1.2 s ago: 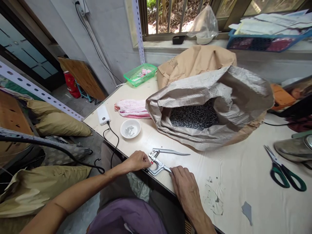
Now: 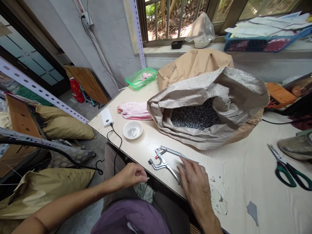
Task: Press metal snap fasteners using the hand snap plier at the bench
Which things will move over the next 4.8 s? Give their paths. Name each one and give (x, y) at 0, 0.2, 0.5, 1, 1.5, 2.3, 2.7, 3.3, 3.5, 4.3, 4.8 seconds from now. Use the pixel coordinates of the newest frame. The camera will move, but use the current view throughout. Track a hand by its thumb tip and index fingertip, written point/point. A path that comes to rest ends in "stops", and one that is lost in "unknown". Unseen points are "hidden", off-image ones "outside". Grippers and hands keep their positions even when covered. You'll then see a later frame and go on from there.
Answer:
small metal snap fastener: hidden hidden hidden hidden (154, 157) (155, 163) stops
left hand: (149, 179)/(146, 180) (143, 183)/(143, 182) (135, 136)/(136, 138) (142, 138)/(143, 140) (154, 156)/(154, 159) (155, 163)/(155, 165) (153, 165)/(150, 167) (152, 165)/(151, 168) stops
right hand: (179, 168)/(177, 157) (181, 170)/(182, 158) (180, 174)/(181, 162) (173, 171)/(174, 162) (171, 171)/(170, 164) (175, 174)/(170, 166) (173, 168)/(171, 170) (174, 171)/(169, 165) (174, 171)/(169, 166) (173, 171)/(169, 167) (174, 171)/(177, 150)

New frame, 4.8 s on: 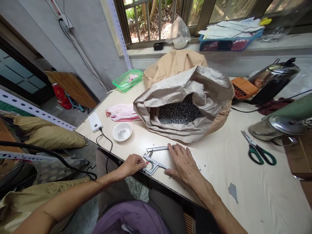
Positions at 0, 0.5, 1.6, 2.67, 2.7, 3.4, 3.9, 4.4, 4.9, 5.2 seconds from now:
silver hand snap plier: (156, 161) (157, 162) (155, 159) (153, 154) (153, 153) (167, 155) (162, 154) (160, 153) stops
small metal snap fastener: (146, 163) hidden hidden (145, 155) (145, 154) hidden hidden hidden hidden hidden
left hand: (145, 165)/(143, 168) (152, 165)/(152, 157) (154, 158)/(154, 144) (144, 157)/(142, 158) (144, 156)/(142, 157) (146, 167)/(148, 170) (131, 169)/(136, 169) (121, 135)/(124, 136) (122, 134)/(123, 135) (124, 135)/(126, 136)
right hand: (166, 166)/(166, 146) (168, 167)/(166, 153) (168, 167)/(172, 149) (162, 158)/(160, 158) (163, 158)/(161, 158) (176, 161)/(175, 160) (171, 162)/(170, 157) unknown

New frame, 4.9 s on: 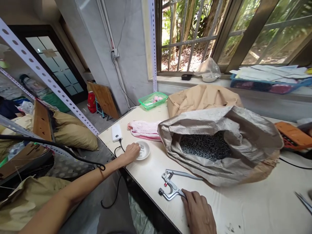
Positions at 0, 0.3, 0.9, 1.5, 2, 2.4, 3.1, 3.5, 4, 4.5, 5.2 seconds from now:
silver hand snap plier: (174, 186) (174, 187) (174, 188) (173, 190) (173, 190) (173, 191) (175, 190) (172, 190) (169, 194) stops
small metal snap fastener: hidden (142, 152) (163, 196) (160, 184) (161, 187) (163, 187) (160, 185) (161, 187) (159, 192) stops
left hand: (138, 151)/(139, 153) (141, 154)/(142, 156) (165, 200)/(163, 199) (161, 186)/(159, 185) (158, 189)/(159, 190) (162, 191)/(159, 192) (157, 185)/(158, 186) (158, 187)/(158, 190) (155, 194)/(154, 196) (158, 194)/(155, 195) (159, 195)/(155, 195)
right hand: (184, 198)/(182, 191) (186, 197)/(182, 194) (167, 198)/(164, 198) (183, 201)/(181, 190) (187, 203)/(181, 201) (186, 204)/(180, 203) (187, 207)/(180, 196) (186, 208)/(178, 197) (180, 203)/(177, 204) (181, 205)/(176, 204) (179, 205)/(175, 203)

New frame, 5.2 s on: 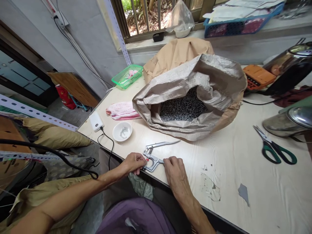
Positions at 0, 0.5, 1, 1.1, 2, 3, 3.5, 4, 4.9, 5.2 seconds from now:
silver hand snap plier: (156, 158) (156, 159) (156, 161) (156, 160) (165, 162) (154, 156) (157, 159) (158, 154) (159, 154) (158, 157)
small metal snap fastener: hidden hidden hidden hidden hidden hidden hidden hidden (132, 136) (147, 156)
left hand: (149, 163)/(145, 164) (148, 164)/(145, 165) (147, 164)/(144, 166) (147, 163)/(144, 166) (169, 167)/(166, 161) (146, 159)/(140, 161) (148, 165)/(144, 168) unknown
right hand: (167, 164)/(163, 164) (169, 166)/(170, 142) (170, 165)/(169, 147) (170, 165)/(169, 148) (169, 163)/(170, 164) (166, 164)/(163, 165) (169, 165)/(166, 162) (169, 163)/(169, 159) (170, 162)/(168, 159) (172, 165)/(166, 159)

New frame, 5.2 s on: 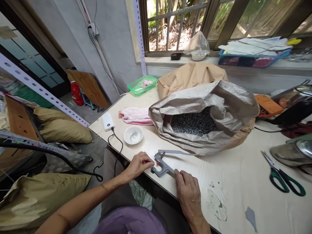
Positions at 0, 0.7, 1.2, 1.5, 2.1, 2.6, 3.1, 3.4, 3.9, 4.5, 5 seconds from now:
silver hand snap plier: (165, 166) (163, 166) (163, 167) (162, 168) (168, 170) (169, 171) (161, 168) (161, 166) stops
left hand: (154, 162)/(154, 165) (154, 169)/(152, 171) (152, 170)/(151, 173) (152, 170)/(150, 173) (168, 178)/(172, 161) (170, 176)/(168, 170) (151, 161)/(146, 161) (150, 168)/(149, 169) (145, 175)/(143, 176) (133, 134)/(134, 138) (140, 142)/(141, 144)
right hand: (179, 176)/(173, 169) (177, 175)/(172, 172) (173, 176)/(172, 171) (171, 173)/(177, 153) (174, 176)/(175, 163) (178, 174)/(175, 175) (175, 179)/(173, 169) (172, 174)/(170, 176) (175, 174)/(173, 173) (175, 174)/(173, 169) (175, 174)/(173, 172)

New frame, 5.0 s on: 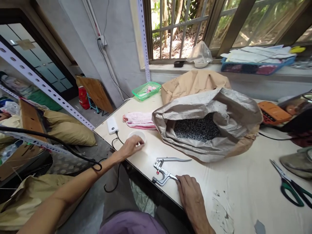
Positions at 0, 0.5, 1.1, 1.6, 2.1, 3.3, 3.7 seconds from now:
small metal snap fastener: (144, 144) (156, 172) stops
left hand: (143, 146)/(144, 148) (153, 172)/(154, 173) (154, 176)/(151, 177) (156, 177)/(153, 177) stops
right hand: (179, 180)/(176, 179) (180, 183)/(175, 179) (178, 180)/(176, 180) (173, 180)/(167, 171) (163, 178)/(156, 171) (170, 179)/(174, 159) (175, 181)/(176, 161)

